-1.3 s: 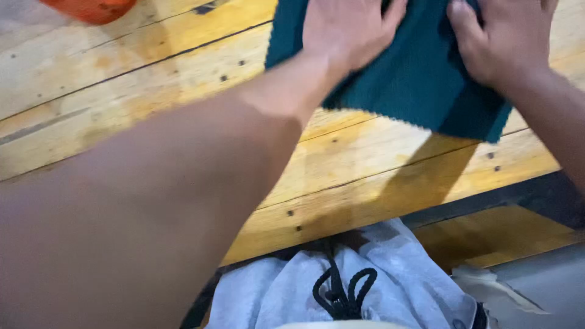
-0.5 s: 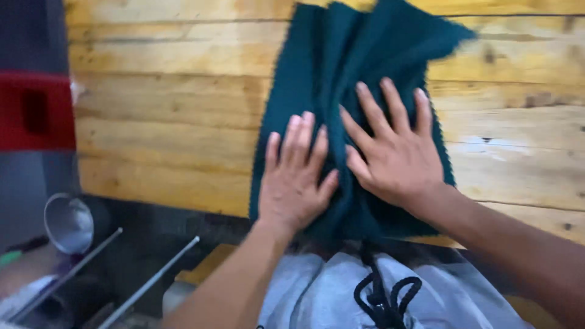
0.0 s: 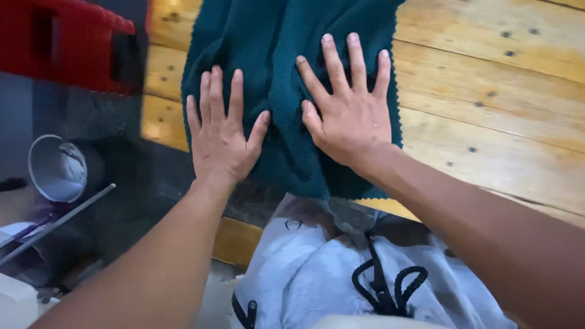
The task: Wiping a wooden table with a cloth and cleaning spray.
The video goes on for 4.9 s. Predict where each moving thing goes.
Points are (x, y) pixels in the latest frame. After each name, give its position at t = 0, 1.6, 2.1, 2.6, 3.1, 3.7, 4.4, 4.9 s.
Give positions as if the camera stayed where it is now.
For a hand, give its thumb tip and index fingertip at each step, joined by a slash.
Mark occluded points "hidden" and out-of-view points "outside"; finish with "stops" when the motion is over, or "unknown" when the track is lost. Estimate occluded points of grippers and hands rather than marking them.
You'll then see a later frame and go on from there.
dark teal cloth: (294, 78) hidden (445, 194) (278, 59) (338, 120) outside outside (458, 125)

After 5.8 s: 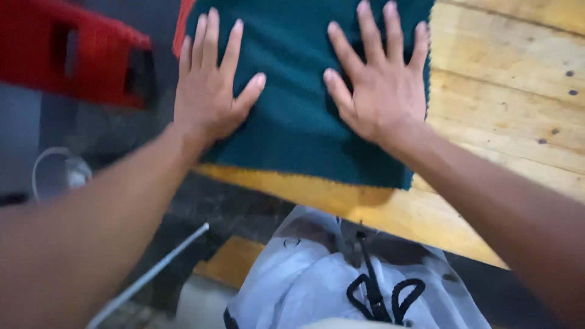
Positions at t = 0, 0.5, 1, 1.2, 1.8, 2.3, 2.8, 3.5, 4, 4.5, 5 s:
dark teal cloth: (302, 69) (415, 117) (425, 92) (438, 97) (517, 126) stops
left hand: (261, 85)/(238, 29) (354, 139)/(346, 82) (335, 95)/(326, 40) (352, 119)/(341, 58) outside (532, 290)/(528, 239) outside/(552, 313) outside outside outside outside
right hand: (329, 79)/(334, 31) (404, 149)/(413, 107) (421, 100)/(430, 53) (486, 100)/(492, 72) outside outside outside outside outside outside outside

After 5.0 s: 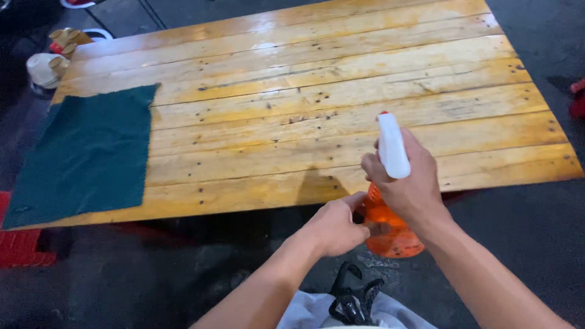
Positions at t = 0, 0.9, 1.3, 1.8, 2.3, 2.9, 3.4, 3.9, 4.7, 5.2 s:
orange spray bottle with white nozzle: (391, 203) (451, 197) (367, 171) (241, 127) (188, 83) (247, 80) (420, 125) (285, 83) (291, 119) (391, 286)
left hand: (377, 232)/(375, 202) (416, 222)/(417, 189) (361, 203)/(355, 181) (267, 152)/(266, 149) (223, 108)/(222, 102) (261, 100)/(262, 88) (405, 137)/(398, 118) (296, 121)/(294, 108) (303, 155)/(314, 146) (376, 316)/(378, 280)
right hand: (369, 159)/(382, 144) (441, 138)/(448, 131) (354, 124)/(361, 103) (244, 81)/(248, 68) (198, 39)/(205, 37) (259, 27)/(267, 26) (437, 64)/(444, 66) (281, 48)/(289, 29) (296, 75)/(308, 60) (433, 221)/(455, 204)

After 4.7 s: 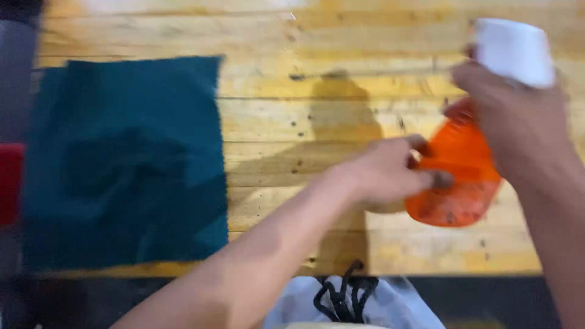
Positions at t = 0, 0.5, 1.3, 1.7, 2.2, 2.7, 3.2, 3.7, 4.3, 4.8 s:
dark teal cloth: (126, 163) (126, 163) (126, 163) (126, 163) (126, 163) (126, 163) (148, 219) (244, 243) (473, 167) (451, 205)
orange spray bottle with white nozzle: (466, 151) outside outside outside (429, 124) (253, 13) (218, 50) stops
left hand: (444, 183)/(428, 157) outside/(511, 313) outside outside/(580, 239) (350, 135)/(349, 94) (251, 4)/outside (236, 73)/(192, 28) (282, 235)/(255, 193) (452, 187)/(432, 143) (362, 206)/(344, 170)
right hand: (455, 78)/(467, 53) outside outside outside (396, 145)/(430, 56) (252, 191)/(235, 133) (252, 215)/(246, 171) (318, 246)/(311, 199) (468, 202)/(469, 164) (387, 211)/(389, 164)

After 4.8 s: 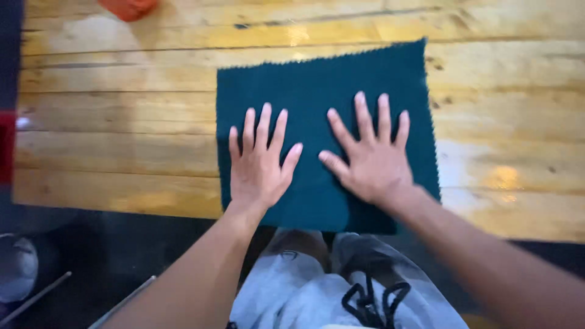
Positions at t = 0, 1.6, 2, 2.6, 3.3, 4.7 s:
dark teal cloth: (327, 142) hidden (402, 66) (383, 73) (384, 60) (406, 30)

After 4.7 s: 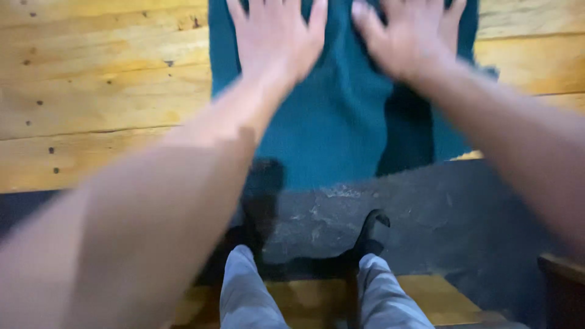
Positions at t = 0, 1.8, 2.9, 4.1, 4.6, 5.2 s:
dark teal cloth: (347, 64) (345, 45) (430, 111) (326, 135) (179, 131) (160, 142)
left hand: (321, 22)/outside outside (424, 64)/(410, 11) (297, 116)/(275, 72) (140, 122)/(106, 84) (122, 131)/(92, 103)
right hand: (358, 28)/outside outside (452, 75)/(481, 31) (335, 118)/(354, 71) (179, 121)/(185, 73) (162, 127)/(171, 89)

